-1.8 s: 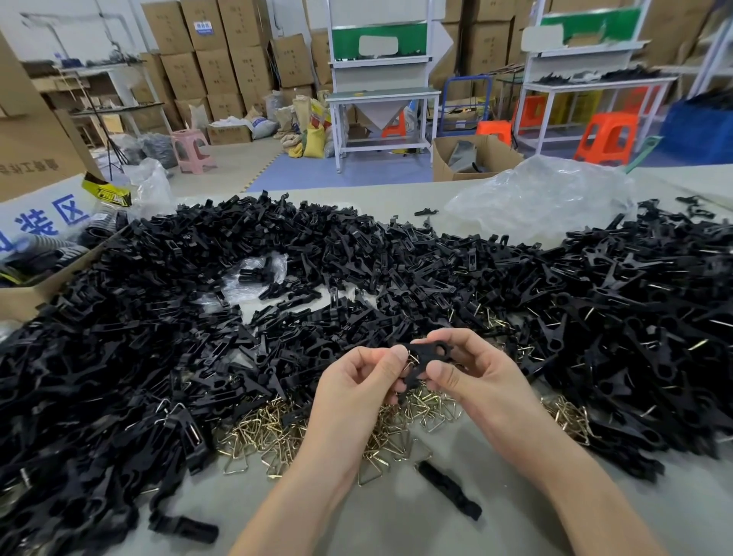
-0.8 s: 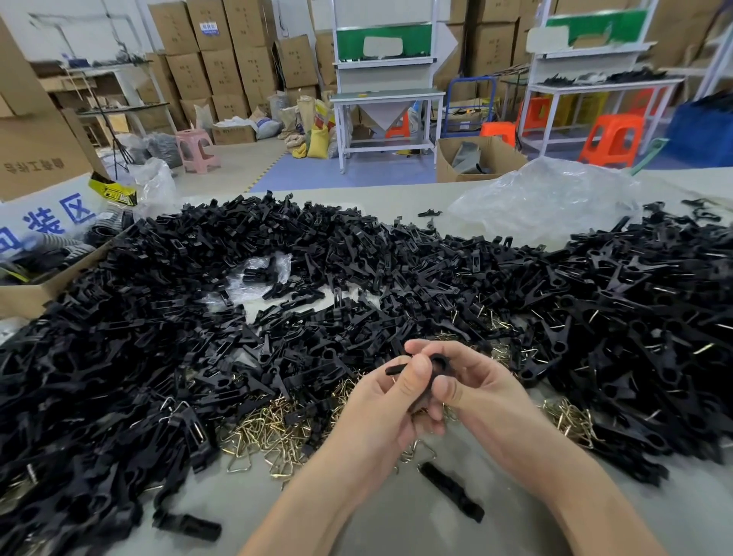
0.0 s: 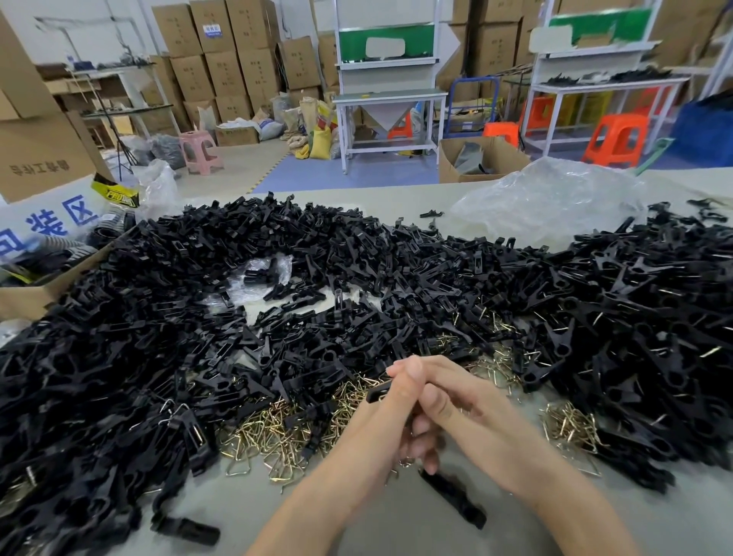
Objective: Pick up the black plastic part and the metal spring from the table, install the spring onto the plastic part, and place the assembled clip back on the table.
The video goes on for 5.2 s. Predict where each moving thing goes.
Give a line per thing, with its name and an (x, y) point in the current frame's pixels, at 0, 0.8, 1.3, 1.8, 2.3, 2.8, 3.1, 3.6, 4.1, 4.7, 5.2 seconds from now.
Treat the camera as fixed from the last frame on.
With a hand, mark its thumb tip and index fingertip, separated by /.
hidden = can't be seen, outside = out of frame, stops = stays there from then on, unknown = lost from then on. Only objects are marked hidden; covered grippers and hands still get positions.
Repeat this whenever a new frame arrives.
black plastic clip: (386, 392) (398, 385) (389, 389) (406, 404) hidden hidden hidden hidden hidden hidden hidden
black plastic clip: hidden hidden hidden hidden hidden hidden hidden hidden hidden (317, 360) (401, 362)
left hand: (410, 362)/(434, 418) (446, 374)/(428, 422) (429, 361)/(432, 427) (425, 356)/(425, 434) (383, 337)/(437, 350) (298, 343)/(279, 333) (314, 341)/(306, 341) (266, 325)/(284, 303) (259, 325)/(286, 310) (312, 328)/(315, 318) (381, 338)/(391, 321)
right hand: (416, 385)/(386, 372) (427, 370)/(388, 366) (426, 374)/(398, 398) (417, 400)/(383, 376) (628, 293)/(564, 276) (452, 351)/(437, 335) (451, 355)/(434, 340) (453, 355)/(436, 339) (453, 355)/(435, 339) (427, 361)/(407, 344) (412, 374)/(389, 363)

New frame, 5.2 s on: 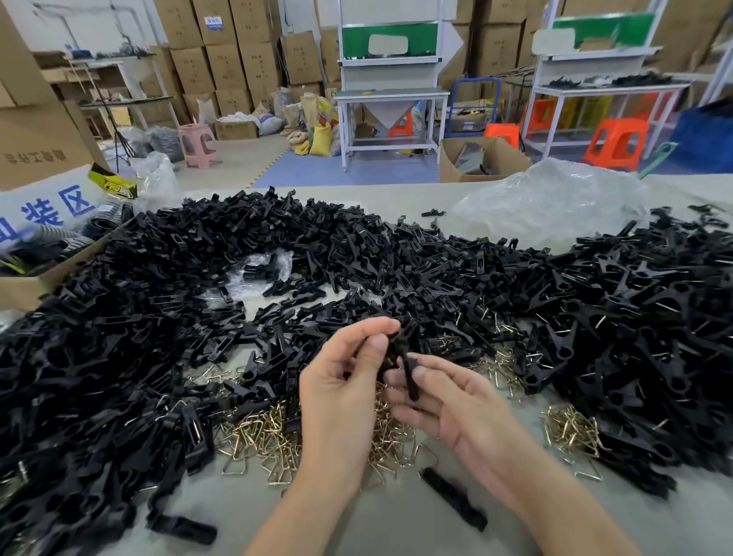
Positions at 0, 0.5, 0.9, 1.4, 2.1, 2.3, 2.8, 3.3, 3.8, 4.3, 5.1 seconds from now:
black plastic clip: (404, 361) (415, 364) (450, 345) (435, 353) (432, 354) (436, 357) (438, 359) (462, 349) (458, 350) (447, 357) (431, 375)
left hand: (384, 337)/(395, 320) (389, 343)/(388, 312) (412, 354)/(418, 349) (404, 355)/(405, 341) (424, 367)/(426, 351) (423, 370)/(429, 355) (424, 371)/(438, 359) (436, 416)/(428, 382) (419, 399)/(424, 393) (387, 365)/(405, 351) (395, 351)/(411, 334)
right hand: (414, 374)/(392, 363) (418, 363)/(389, 351) (459, 343)/(438, 338) (432, 372)/(423, 338) (443, 356)/(428, 333) (442, 356)/(427, 337) (444, 361)/(427, 333) (483, 337)/(479, 329) (483, 334)/(475, 332) (461, 348)/(452, 347) (436, 362)/(428, 358)

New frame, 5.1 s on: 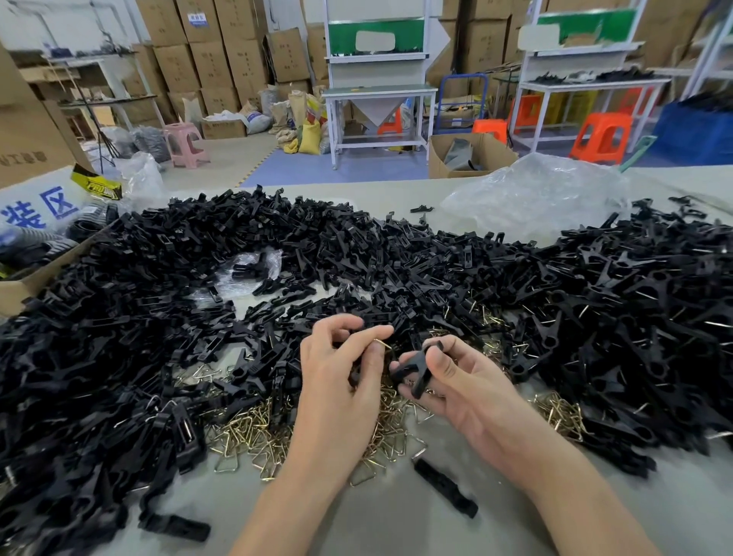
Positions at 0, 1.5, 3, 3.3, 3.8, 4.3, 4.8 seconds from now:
black plastic clip: (418, 367) (424, 346) (399, 404) (393, 409) (408, 400) (387, 398) (393, 393)
brass wire spring: (383, 345) (411, 351) hidden hidden hidden hidden hidden
left hand: (384, 345)/(399, 328) (408, 349)/(419, 364) (421, 349)/(442, 359) (419, 337)/(445, 375) (412, 336)/(436, 370) (447, 402)/(453, 381) (422, 362)/(423, 385)
right hand: (422, 353)/(415, 351) (442, 349)/(433, 324) (388, 397)/(385, 383) (385, 414)/(382, 389) (392, 416)/(374, 394) (399, 418)/(376, 385) (404, 406)/(386, 342)

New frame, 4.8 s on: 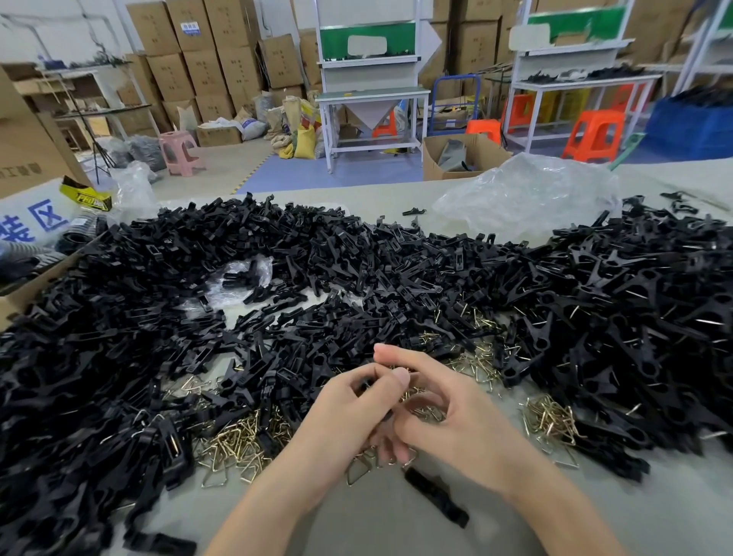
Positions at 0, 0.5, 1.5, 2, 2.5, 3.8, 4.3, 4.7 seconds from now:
black plastic clip: hidden hidden hidden (356, 368) (289, 329) (453, 354) (441, 363) (450, 357)
black plastic clip half: hidden hidden hidden hidden hidden hidden (304, 354) (325, 308)
left hand: (409, 369)/(411, 392) (425, 379)/(429, 376) (356, 365)/(343, 345) (365, 368)/(355, 352) (295, 329)/(292, 321) (210, 311)/(233, 318) (307, 361)/(293, 356) (342, 302)/(349, 310)
right hand: (392, 414)/(372, 349) (383, 417)/(371, 385) (426, 358)/(409, 347) (428, 359)/(409, 353) (429, 360)/(411, 348) (453, 332)/(436, 338) (430, 347)/(421, 355) (445, 337)/(432, 342)

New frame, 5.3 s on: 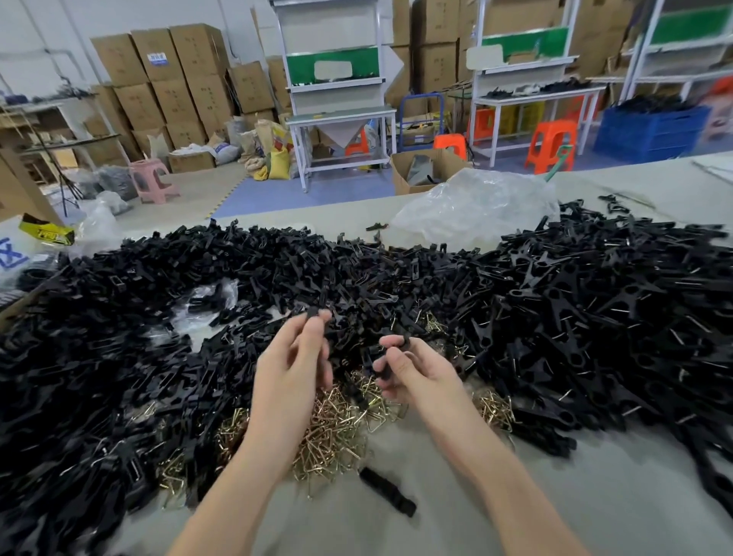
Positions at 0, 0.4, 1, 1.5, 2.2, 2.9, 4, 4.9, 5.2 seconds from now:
black plastic clip: (394, 358) (370, 366) (359, 370) (359, 367) (358, 368) (359, 374) (380, 354) (359, 369) (359, 370)
black plastic clip half: (314, 320) (331, 349) (342, 358) (348, 374) (347, 365) (356, 380) hidden hidden hidden
left hand: (319, 316)/(335, 316) (324, 360)/(339, 350) (341, 367)/(345, 348) (360, 386)/(363, 355) (341, 365)/(350, 336) (349, 371)/(349, 362) (346, 394)/(343, 387) (343, 368)/(346, 376) (344, 373)/(350, 381)
right hand: (387, 352)/(376, 346) (361, 376)/(353, 353) (354, 385)/(345, 365) (360, 370)/(352, 356) (355, 382)/(347, 364) (353, 388)/(346, 375) (381, 351)/(385, 346) (359, 380)/(359, 358) (355, 383)/(358, 359)

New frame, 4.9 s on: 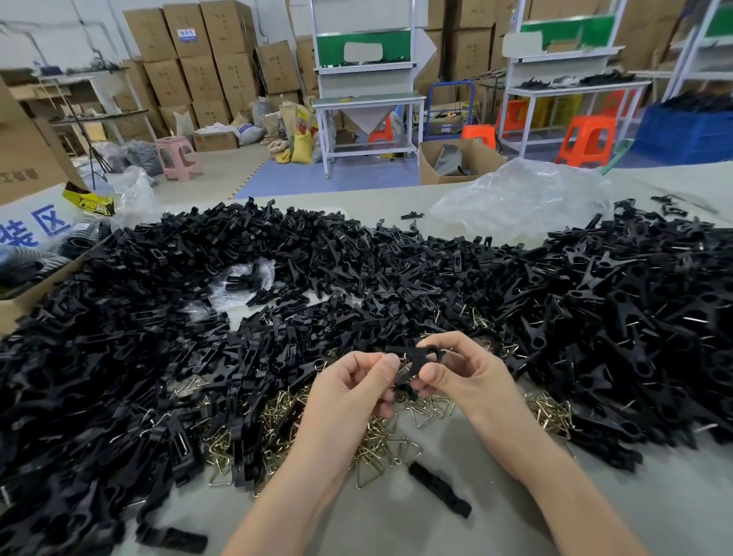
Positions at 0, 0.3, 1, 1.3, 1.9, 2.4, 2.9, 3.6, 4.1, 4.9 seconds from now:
black plastic clip: (415, 361) (416, 362) (409, 390) (392, 391) (390, 380) (386, 399) (390, 394) (439, 337) hidden hidden
left hand: (398, 359)/(399, 367) (400, 364)/(405, 373) (420, 362)/(434, 367) (407, 360)/(430, 380) (410, 375)/(426, 378) (402, 373)/(421, 397) (414, 375)/(418, 410) (404, 349)/(438, 349) (414, 357)/(443, 366) (433, 325)/(432, 286)
right hand: (417, 373)/(414, 350) (413, 375)/(413, 351) (410, 382)/(385, 364) (392, 389)/(372, 374) (391, 392)/(385, 336) (385, 411)/(373, 362) (393, 413)/(379, 371) (433, 350)/(432, 323) (451, 337)/(442, 322) (455, 343)/(446, 317)

